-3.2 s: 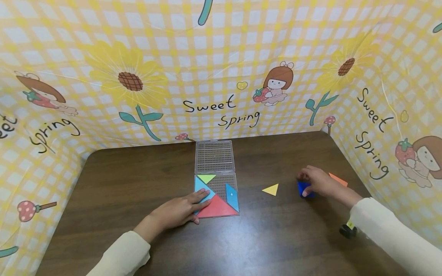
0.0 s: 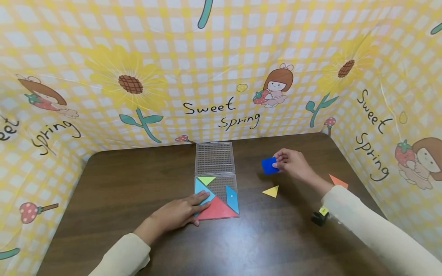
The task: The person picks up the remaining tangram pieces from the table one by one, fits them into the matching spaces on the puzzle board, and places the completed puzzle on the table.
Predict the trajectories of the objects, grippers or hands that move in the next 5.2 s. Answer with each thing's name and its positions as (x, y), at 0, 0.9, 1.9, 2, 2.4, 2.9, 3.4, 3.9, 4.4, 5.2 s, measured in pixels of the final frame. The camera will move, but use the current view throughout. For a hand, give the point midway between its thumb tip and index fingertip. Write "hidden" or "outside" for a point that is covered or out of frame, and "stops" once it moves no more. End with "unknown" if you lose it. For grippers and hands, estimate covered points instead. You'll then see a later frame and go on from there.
dark blue square tangram piece: (271, 166) (251, 166) (225, 179) (224, 181) (217, 184) stops
right hand: (265, 161) (245, 161) (219, 172) (217, 173) (211, 177) (210, 179) stops

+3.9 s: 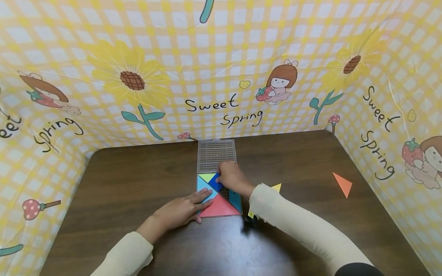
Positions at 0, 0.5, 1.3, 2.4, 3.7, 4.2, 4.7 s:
small yellow triangle tangram piece: (277, 189) (277, 189) (277, 189) (277, 189) (276, 184) (268, 176) (262, 170)
right hand: (210, 177) (211, 177) (210, 177) (258, 181) (265, 183) (260, 175) (255, 166)

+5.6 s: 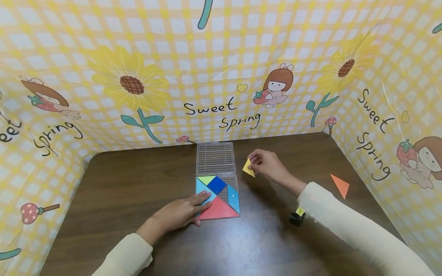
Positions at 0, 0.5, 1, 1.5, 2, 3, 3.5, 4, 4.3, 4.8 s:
small yellow triangle tangram piece: (249, 168) (239, 173) (232, 182) (226, 190) (223, 193) stops
right hand: (241, 163) (232, 168) (224, 176) (218, 183) (215, 187) (216, 187) (216, 187) (216, 186) (216, 186) (240, 171)

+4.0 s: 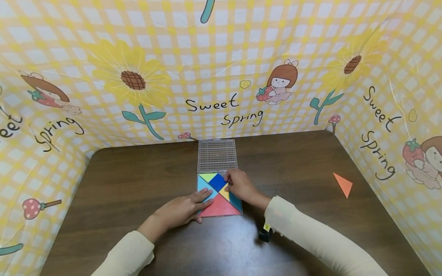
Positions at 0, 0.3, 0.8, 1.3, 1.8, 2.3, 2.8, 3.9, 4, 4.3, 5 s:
orange triangle tangram piece: (345, 184) (345, 184) (345, 184) (345, 184) (345, 184) (345, 185) (341, 181) (327, 159) (324, 158) (319, 154) (312, 146)
right hand: (218, 184) (218, 184) (242, 169) (309, 166) (333, 178) (333, 183) (330, 174) (319, 154) (317, 154) (311, 150) (305, 142)

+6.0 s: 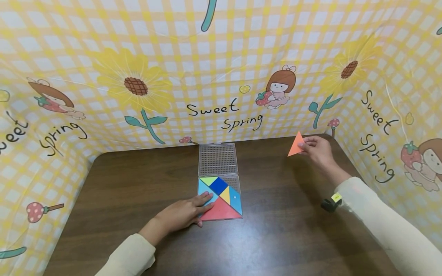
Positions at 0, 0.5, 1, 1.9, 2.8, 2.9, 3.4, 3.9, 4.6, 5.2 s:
orange triangle tangram piece: (298, 145) (287, 145) (276, 146) (260, 150) (249, 155) (247, 155) (242, 160) (238, 164) (234, 171) (232, 179)
right hand: (292, 142) (281, 142) (271, 142) (254, 147) (243, 151) (242, 152) (236, 156) (232, 159) (227, 165) (223, 173)

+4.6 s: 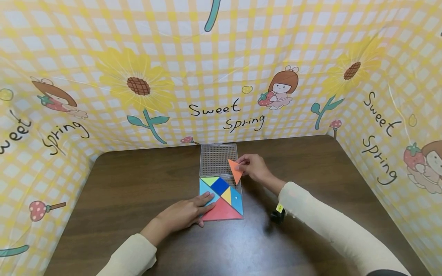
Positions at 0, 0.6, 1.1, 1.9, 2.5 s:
orange triangle tangram piece: (235, 171) (234, 179) (233, 181) (233, 182) hidden
right hand: (229, 165) (225, 173) stops

